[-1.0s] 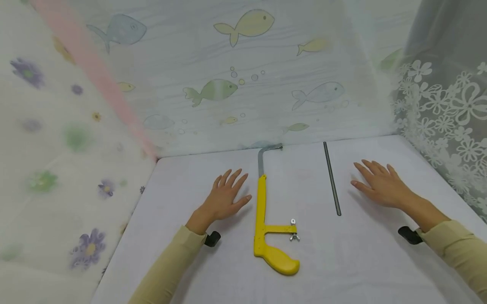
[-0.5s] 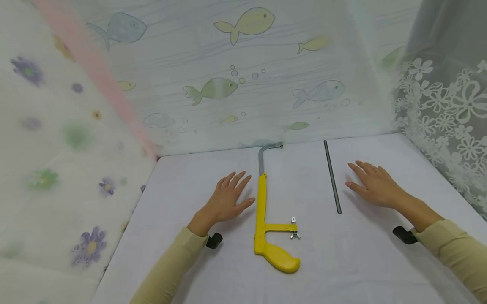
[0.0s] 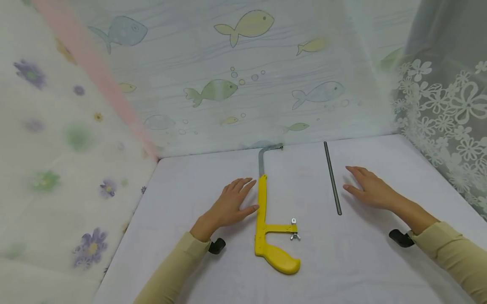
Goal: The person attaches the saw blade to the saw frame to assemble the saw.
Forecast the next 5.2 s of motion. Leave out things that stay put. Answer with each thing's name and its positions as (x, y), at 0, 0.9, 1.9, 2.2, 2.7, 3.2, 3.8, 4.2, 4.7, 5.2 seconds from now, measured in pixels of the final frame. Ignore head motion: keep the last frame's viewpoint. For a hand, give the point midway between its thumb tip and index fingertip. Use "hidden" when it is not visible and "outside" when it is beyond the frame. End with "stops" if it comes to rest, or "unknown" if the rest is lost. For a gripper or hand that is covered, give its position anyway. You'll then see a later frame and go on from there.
grey metal saw blade: (333, 178) (333, 178) (333, 178) (333, 178) (332, 177) (330, 178) (330, 177) (331, 177) (329, 176) (320, 178)
left hand: (255, 193) (264, 201) (275, 217) (279, 224) (281, 228) (285, 231) stops
right hand: (342, 177) (341, 178) (336, 184) (334, 185) (334, 185) (334, 184) (332, 185) (332, 184) (329, 184) (320, 186)

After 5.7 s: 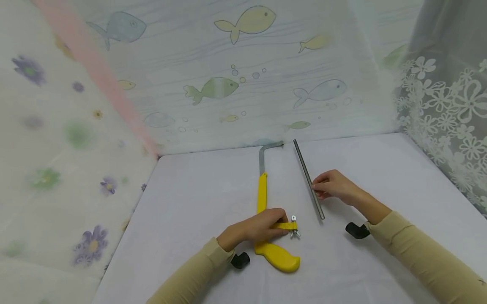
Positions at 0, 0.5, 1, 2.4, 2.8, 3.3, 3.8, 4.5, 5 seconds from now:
grey metal saw blade: (308, 179) (302, 180) (298, 179) (295, 180) (293, 181) (290, 181) stops
right hand: (310, 186) (302, 186) (299, 187) (296, 190) (294, 190) (292, 190) (289, 191) (289, 193) (295, 203)

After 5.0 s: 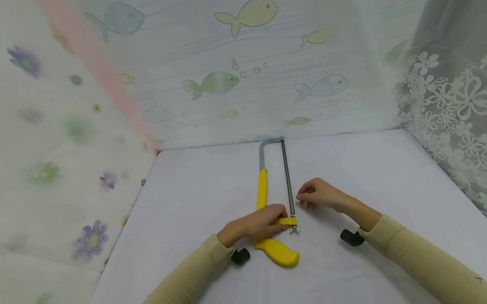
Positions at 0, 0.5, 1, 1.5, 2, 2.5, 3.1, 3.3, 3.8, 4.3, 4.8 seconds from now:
right hand: (295, 199) (296, 225) (297, 230) (300, 233) (297, 237) (297, 237) (297, 236) (297, 235) (297, 234) (300, 235) (297, 239)

